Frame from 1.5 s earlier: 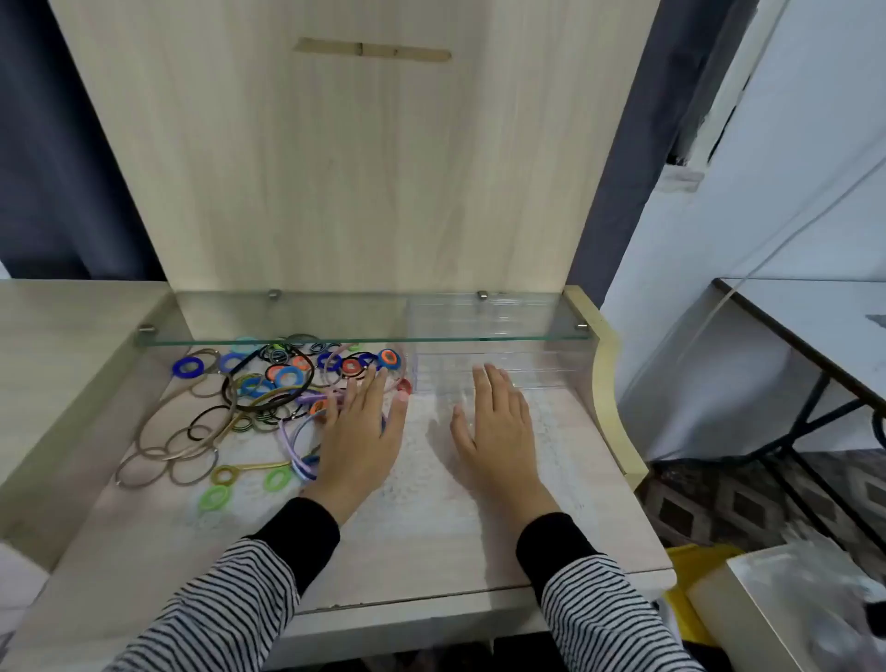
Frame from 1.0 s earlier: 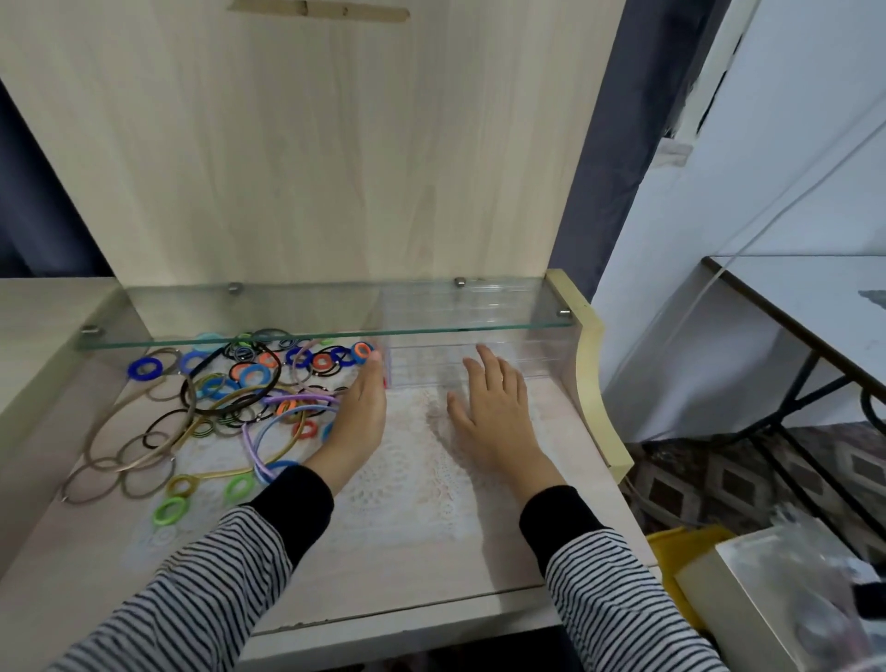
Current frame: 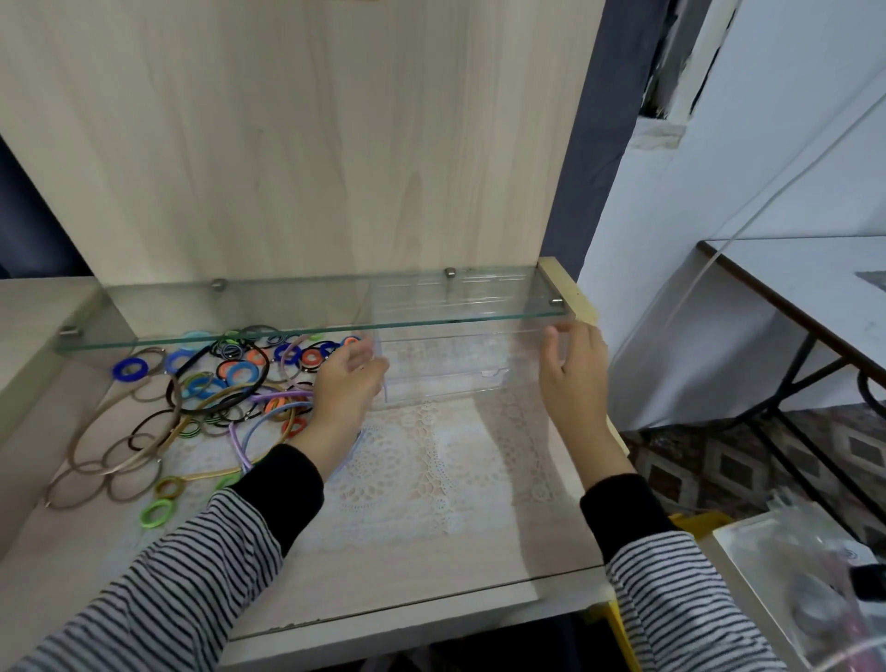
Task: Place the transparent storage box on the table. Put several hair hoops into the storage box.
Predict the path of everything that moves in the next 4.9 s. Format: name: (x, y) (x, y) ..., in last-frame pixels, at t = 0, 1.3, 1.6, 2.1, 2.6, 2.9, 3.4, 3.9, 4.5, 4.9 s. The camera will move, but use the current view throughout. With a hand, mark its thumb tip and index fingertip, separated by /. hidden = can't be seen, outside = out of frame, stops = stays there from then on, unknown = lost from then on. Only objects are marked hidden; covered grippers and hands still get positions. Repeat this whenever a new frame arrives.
transparent storage box drawer: (467, 360) (474, 399) (476, 410) stops
purple hair hoop: (274, 432) (274, 432) (274, 432) (274, 432) (274, 432) (274, 432) (273, 445) (293, 382) (395, 360) (474, 367)
light blue hair hoop: (287, 441) (287, 441) (287, 441) (287, 441) (287, 441) (287, 441) (287, 441) (300, 449) (301, 441) (313, 428)
left hand: (383, 360)/(375, 343) (377, 417)/(382, 396) (377, 425)/(384, 404) (381, 423)/(381, 398) (251, 424)/(263, 404) (212, 470)/(220, 438) (223, 464)/(227, 423) (255, 449)/(240, 457) (256, 412)/(263, 420) (283, 389)/(293, 396)
right hand: (552, 331)/(551, 329) (558, 399)/(585, 381) (557, 408)/(580, 388) (555, 409)/(580, 390) (372, 414)/(370, 390) (306, 479)/(309, 464) (320, 468)/(315, 468) (339, 360)/(327, 363) (427, 314)/(400, 310) (513, 332)/(491, 328)

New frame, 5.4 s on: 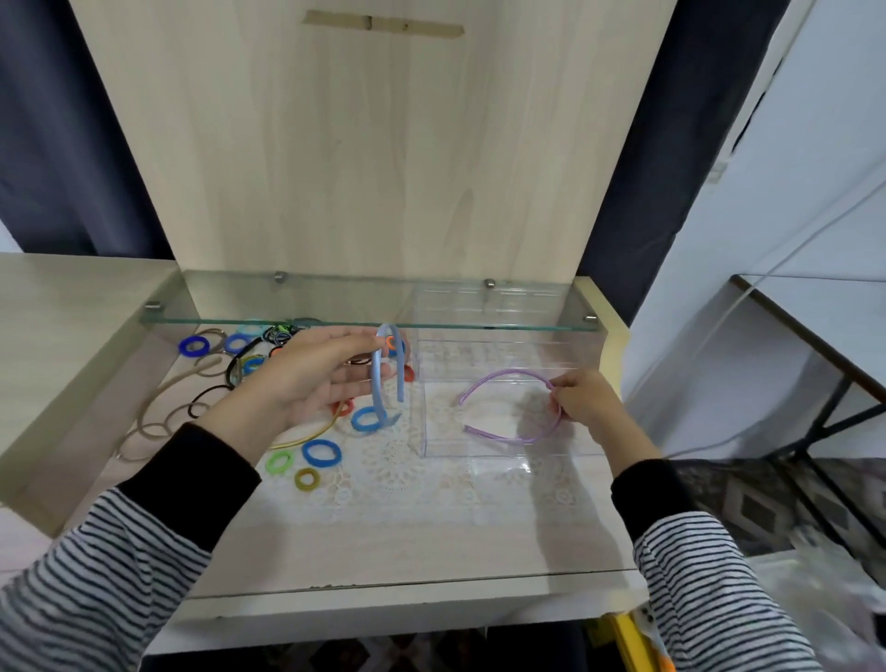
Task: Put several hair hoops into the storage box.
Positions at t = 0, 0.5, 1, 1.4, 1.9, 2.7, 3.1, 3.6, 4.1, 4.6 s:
light blue hair hoop: (389, 377) (448, 375) (467, 386) (463, 387) (492, 382) (511, 410) stops
left hand: (383, 344)/(388, 343) (477, 356)/(475, 346) (508, 385)/(496, 376) (430, 372)/(424, 351) (450, 362)/(453, 356) (464, 390)/(472, 386) (417, 376)/(424, 367) (247, 408)/(223, 388) (206, 427)/(203, 407) (163, 439)/(176, 440)
right hand: (559, 400)/(545, 398) (512, 363)/(504, 374) (496, 365)/(491, 364) (503, 366)/(495, 361) (536, 362)/(529, 356) (549, 391)/(546, 390) (512, 366)/(511, 362) (372, 375)/(374, 380) (338, 381)/(350, 383) (333, 382)/(343, 376)

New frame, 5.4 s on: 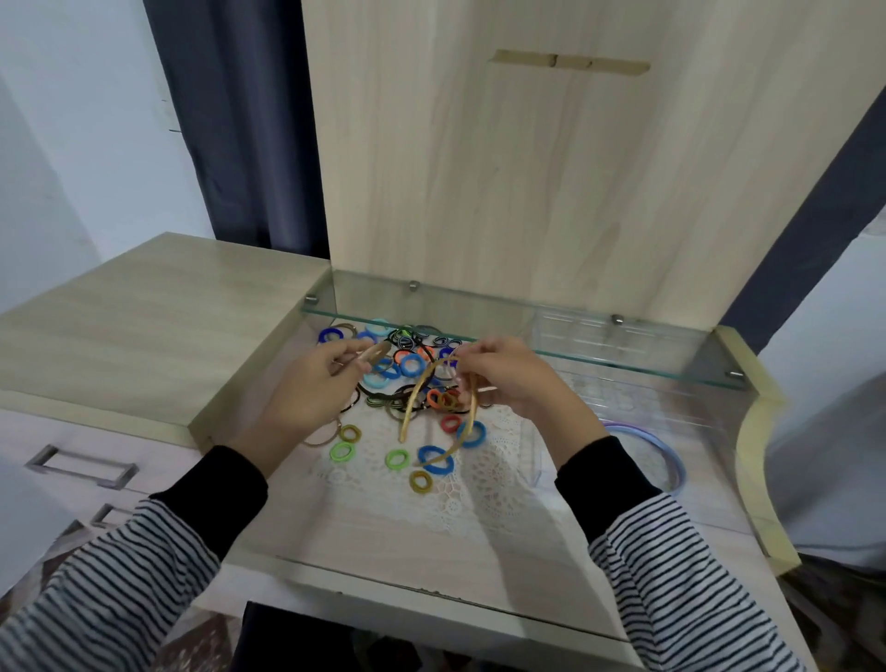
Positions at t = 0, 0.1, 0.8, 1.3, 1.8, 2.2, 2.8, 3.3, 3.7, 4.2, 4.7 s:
golden yellow hair hoop: (439, 412) (451, 403) (494, 378) (606, 376) (635, 428) (627, 445) (629, 456) stops
tan brown hair hoop: (352, 367) (362, 361) (413, 377) (500, 384) (561, 384) (588, 402) (615, 416) (634, 423) (659, 421) (641, 408) (632, 445)
left hand: (366, 360)/(375, 341) (373, 350)/(382, 334) (417, 349)/(430, 318) (504, 348)/(520, 318) (572, 344)/(588, 318) (604, 360)/(620, 339) (639, 375)/(648, 352) (646, 357)/(676, 367) (633, 365)/(656, 360) (599, 401)/(610, 398) (598, 410)/(598, 410)
right hand: (460, 369)/(455, 364) (461, 365)/(456, 352) (489, 348)/(487, 337) (627, 336)/(620, 325) (687, 405)/(680, 393) (685, 442)/(690, 437) (687, 428)/(686, 438) (654, 359)/(661, 365) (656, 368)/(666, 361) (683, 363)/(681, 357) (691, 439)/(680, 436)

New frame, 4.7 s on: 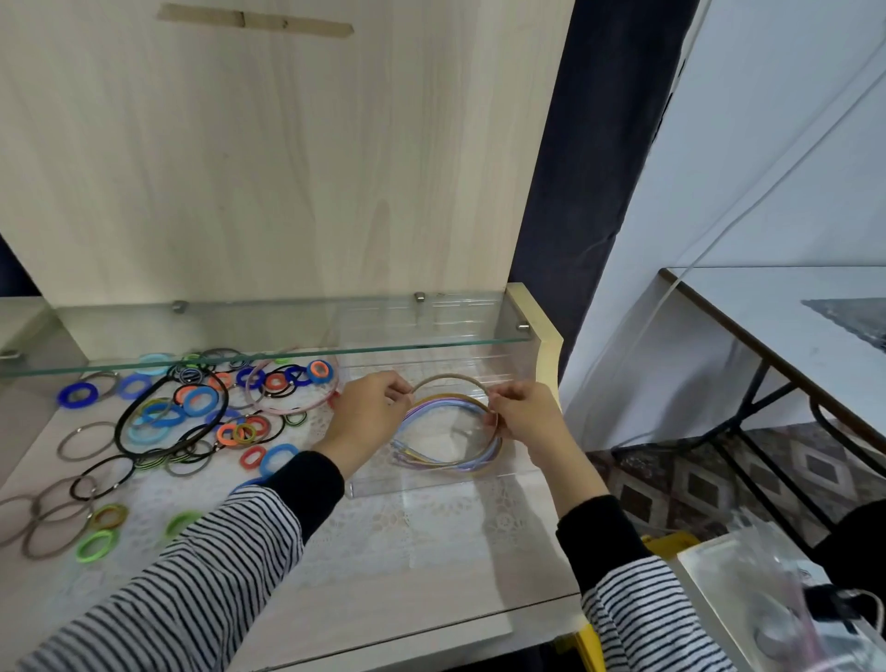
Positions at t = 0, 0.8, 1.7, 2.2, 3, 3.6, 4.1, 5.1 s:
pale pink hair hoop: (289, 385) (289, 385) (289, 385) (289, 385) (289, 385) (267, 386) (258, 379) (405, 353)
black hair hoop: (172, 414) (172, 414) (172, 414) (172, 414) (162, 416) (151, 413) (162, 407) (273, 385)
left hand: (410, 394)/(411, 394) (401, 403)/(412, 391) (375, 413)/(385, 399) (246, 435)/(240, 417) (164, 442)/(172, 436) (134, 438)/(146, 426) (144, 413)/(163, 411) (242, 345)/(258, 329)
right hand: (494, 398)/(487, 397) (490, 412)/(486, 399) (474, 404)/(467, 399) (317, 421)/(305, 419) (288, 428)/(277, 417) (283, 408)/(268, 406) (282, 378)/(267, 380) (436, 314)/(425, 312)

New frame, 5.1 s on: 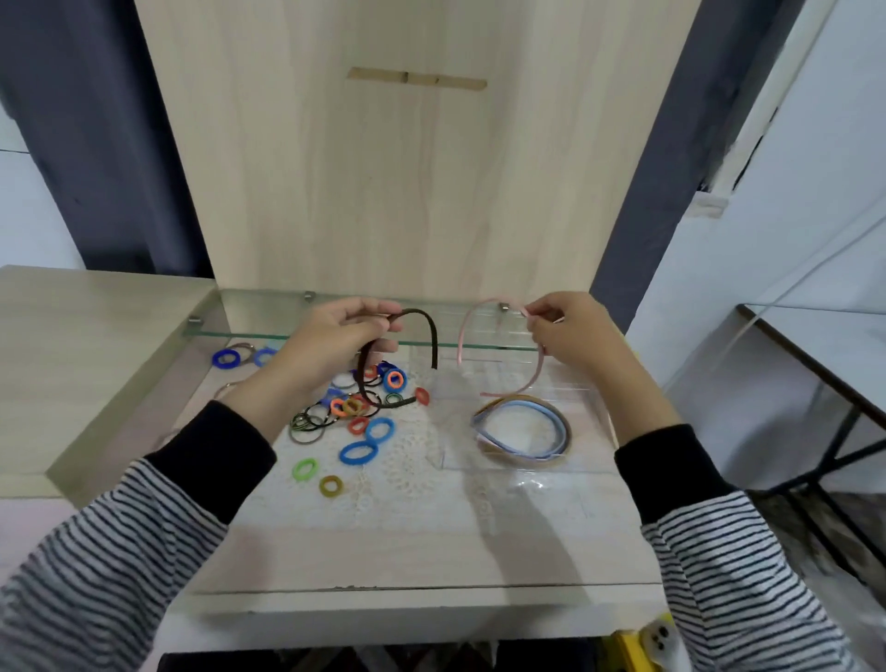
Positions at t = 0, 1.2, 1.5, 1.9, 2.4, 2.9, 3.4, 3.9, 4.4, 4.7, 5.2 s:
pale pink hair hoop: (500, 348) (532, 418) (532, 420) (533, 423) (553, 402) stops
black hair hoop: (397, 359) (512, 377) (521, 376) (520, 373) (535, 372) (554, 379) (544, 405) (545, 407) (549, 404) stops
left hand: (382, 323)/(398, 312) (499, 353)/(516, 338) (501, 355)/(520, 340) (495, 355)/(517, 339) (517, 365)/(531, 339) (488, 380)/(493, 366) (477, 394)/(485, 388) (476, 401)/(489, 392) (485, 397)/(490, 390) (482, 408)/(495, 414) (482, 409)/(495, 399)
right hand: (535, 315)/(524, 314) (581, 407)/(571, 417) (583, 414)/(571, 423) (567, 412)/(570, 424) (523, 341)/(521, 356) (554, 359)/(551, 361) (575, 405)/(562, 401) (567, 411)/(551, 404) (567, 405)/(560, 397) (576, 414)/(553, 404) (586, 421)/(574, 424)

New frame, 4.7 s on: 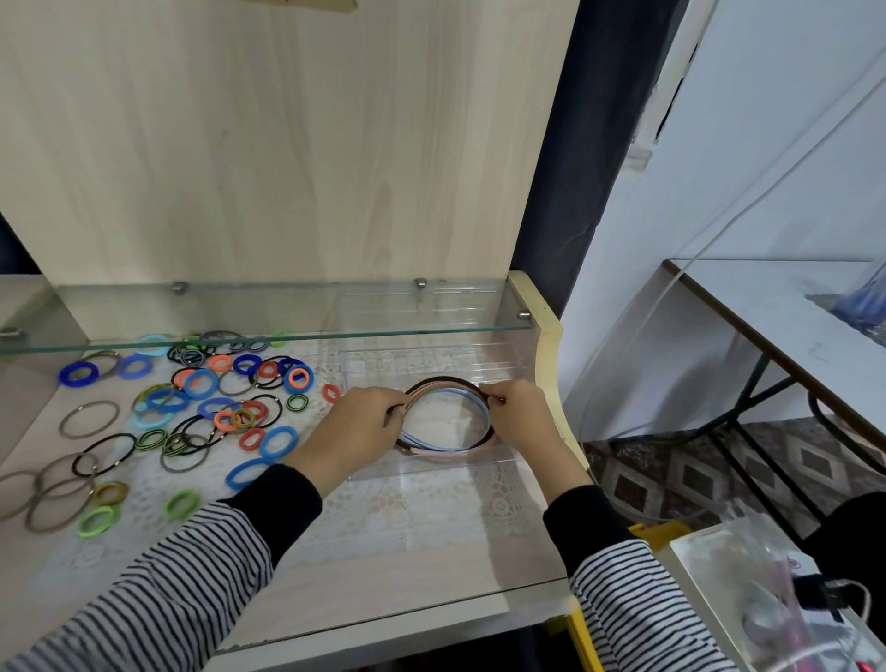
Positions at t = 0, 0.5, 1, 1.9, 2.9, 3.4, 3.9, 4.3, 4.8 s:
transparent storage box drawer: (443, 431) (443, 431) (443, 432) (442, 416) (440, 393) (438, 374) (435, 345) (431, 333) (429, 335)
black hair hoop: (446, 414) (443, 420) (418, 434) stops
left hand: (396, 404)/(413, 408) (395, 406)/(411, 391) (387, 445)/(369, 395) (365, 444)/(335, 401) (362, 427)/(334, 383) (364, 404)/(335, 370) (359, 374)/(332, 385) (354, 360)/(331, 369) (354, 363)/(337, 364)
right hand: (501, 397)/(478, 387) (511, 405)/(500, 408) (521, 418)/(537, 398) (496, 441)/(557, 387) (496, 421)/(559, 371) (486, 396)/(548, 350) (469, 373)/(538, 346) (467, 355)/(528, 334) (471, 363)/(507, 348)

